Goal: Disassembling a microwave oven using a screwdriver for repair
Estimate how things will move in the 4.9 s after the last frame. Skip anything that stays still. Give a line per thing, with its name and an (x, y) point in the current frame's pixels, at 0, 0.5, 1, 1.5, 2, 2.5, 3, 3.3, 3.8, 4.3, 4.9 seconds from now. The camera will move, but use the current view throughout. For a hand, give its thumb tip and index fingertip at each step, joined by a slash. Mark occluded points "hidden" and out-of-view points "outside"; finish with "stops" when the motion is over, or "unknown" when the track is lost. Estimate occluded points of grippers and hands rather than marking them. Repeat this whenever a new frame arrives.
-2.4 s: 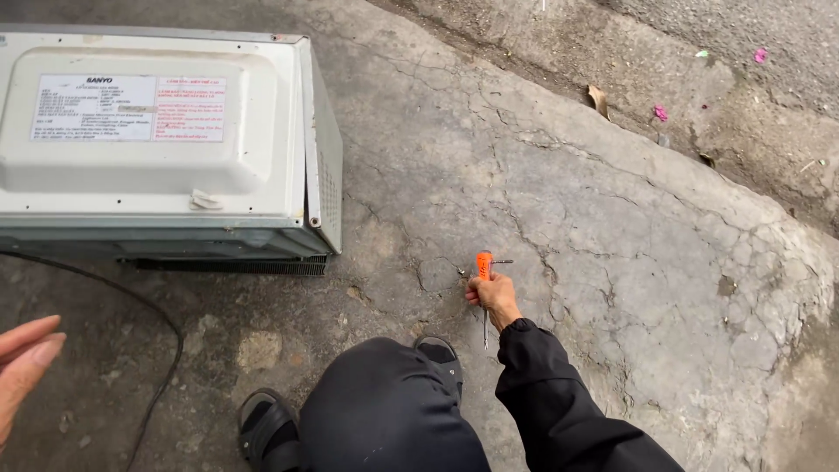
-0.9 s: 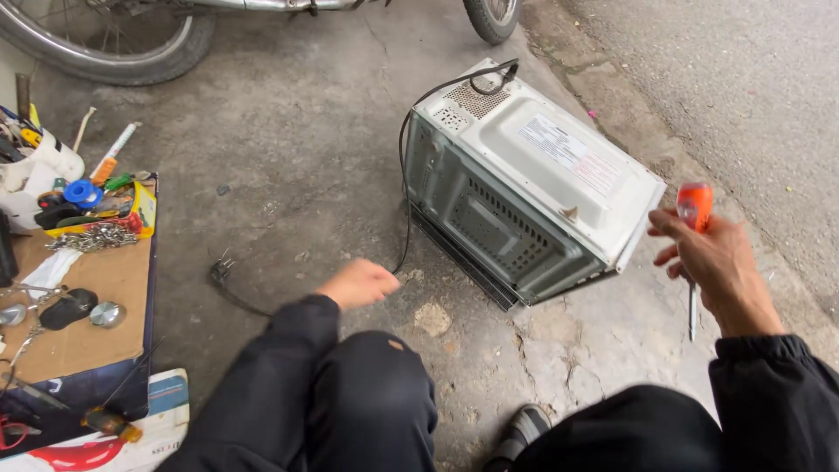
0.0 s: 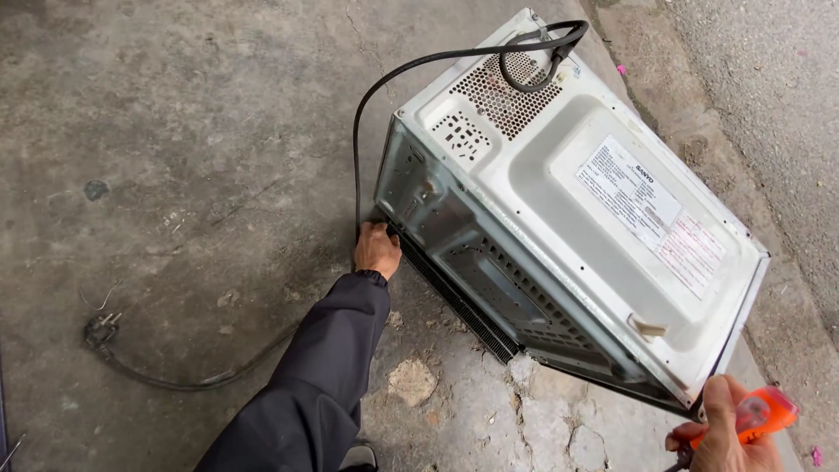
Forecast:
orange-handled screwdriver: (737, 425) (731, 438) (724, 432) (719, 435) (725, 422) (762, 398) (712, 376) (716, 368) (737, 286) (831, 357) (709, 416)
white Sanyo microwave oven: (566, 223) (566, 228) (564, 227) (571, 218) (573, 225) (585, 222) (586, 215) (585, 220) (580, 204) (589, 231) (589, 231)
left hand: (391, 236)/(387, 227) (390, 231)/(378, 237) (385, 242)/(381, 245) (373, 192)/(379, 172) (376, 198)/(389, 194) (377, 210)/(391, 217) (426, 153)/(426, 144) (412, 170)/(415, 165) (422, 264)/(406, 231) (382, 198)/(346, 126) (512, 386)/(507, 324)
right hand: (723, 385)/(720, 386) (711, 398)/(717, 398) (721, 393)/(709, 397) (718, 392)/(703, 394) (732, 381)/(719, 391) (757, 358)/(741, 369) (723, 341)/(707, 354) (722, 335)/(708, 347) (733, 256)/(722, 268) (831, 325)/(811, 338) (681, 426)/(684, 395)

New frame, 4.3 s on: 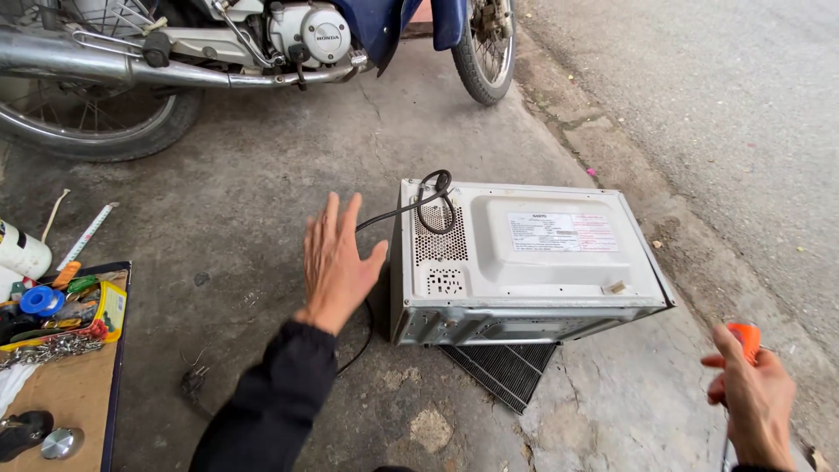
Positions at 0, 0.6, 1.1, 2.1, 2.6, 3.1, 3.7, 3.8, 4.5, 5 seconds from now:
orange-handled screwdriver: (739, 357) (510, 310) (442, 276) (439, 273) (419, 267) (416, 250) (422, 261) (417, 262) (428, 252) (425, 255)
left hand: (382, 249)/(361, 209) (470, 369)/(470, 331) (400, 322)/(385, 307) (405, 309)/(405, 300) (404, 314)/(401, 302) (405, 316)/(403, 305) (405, 313)/(403, 302) (405, 313)/(403, 304) (401, 313)/(399, 306) (402, 312)/(399, 309)
right hand: (726, 328)/(727, 345) (493, 312)/(503, 305) (423, 278)/(436, 263) (416, 278)/(439, 269) (405, 284)/(408, 257) (397, 263)/(422, 262) (408, 276)/(419, 258) (407, 281)/(412, 256) (415, 269)/(431, 252) (412, 272)/(425, 252)

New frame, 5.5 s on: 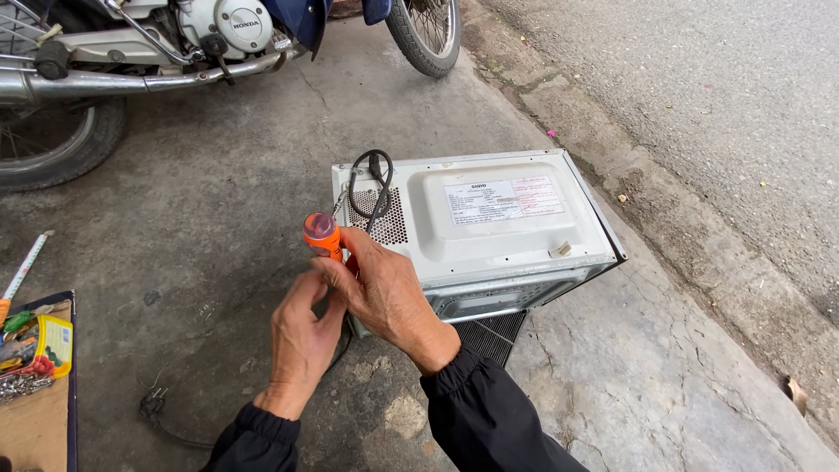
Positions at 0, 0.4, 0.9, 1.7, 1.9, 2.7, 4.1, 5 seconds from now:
left hand: (342, 299)/(330, 277) (334, 257)/(357, 205) (345, 253)/(353, 207) (342, 237)/(313, 228) (361, 221)/(307, 232) (356, 234)/(340, 204) (231, 243)/(243, 216) (358, 248)/(318, 233)
right hand: (319, 268)/(323, 237) (332, 268)/(327, 242) (331, 270)/(331, 247) (325, 275)/(334, 255) (329, 271)/(339, 260) (325, 274)/(344, 277) (318, 268)/(324, 234) (331, 277)/(343, 277)

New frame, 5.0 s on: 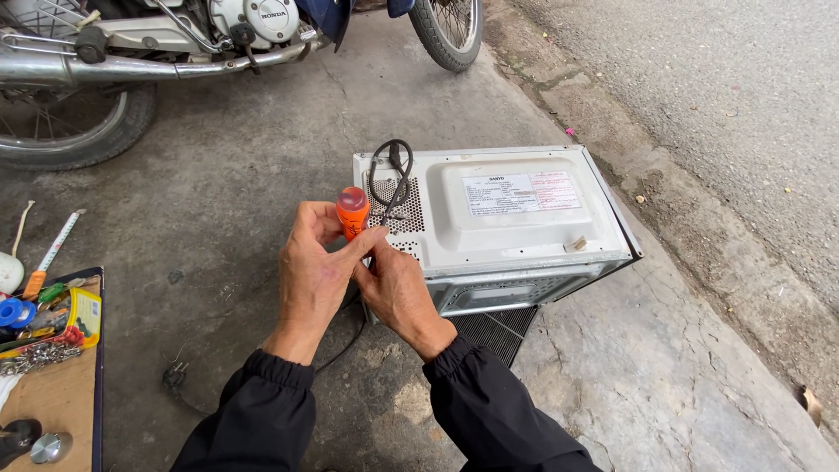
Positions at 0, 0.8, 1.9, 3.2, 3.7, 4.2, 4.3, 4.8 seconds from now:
left hand: (384, 231)/(345, 216) (377, 239)/(362, 220) (375, 234)/(360, 216) (383, 239)/(371, 227) (375, 241)/(358, 212) (320, 238)/(343, 236) (352, 275)/(355, 265) (360, 284)/(354, 288)
right hand: (355, 260)/(366, 260) (361, 262)/(364, 254) (360, 266)/(366, 261) (353, 252)/(358, 244) (350, 251)/(357, 247) (344, 245)/(356, 241) (344, 243)/(354, 238) (340, 246)/(351, 234)

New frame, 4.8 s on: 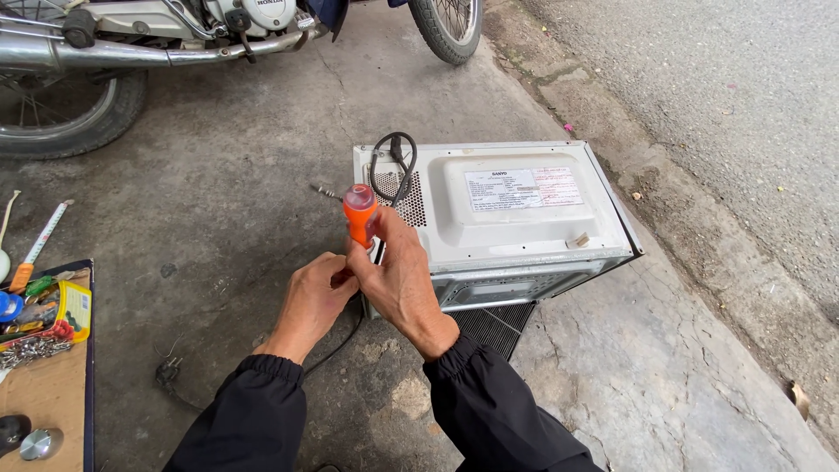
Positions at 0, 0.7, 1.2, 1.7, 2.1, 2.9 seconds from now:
right hand: (342, 237)/(353, 226) (329, 232)/(348, 198) (327, 228)/(349, 204) (350, 221)/(365, 230) (331, 228)/(343, 223) (333, 230)/(348, 211)

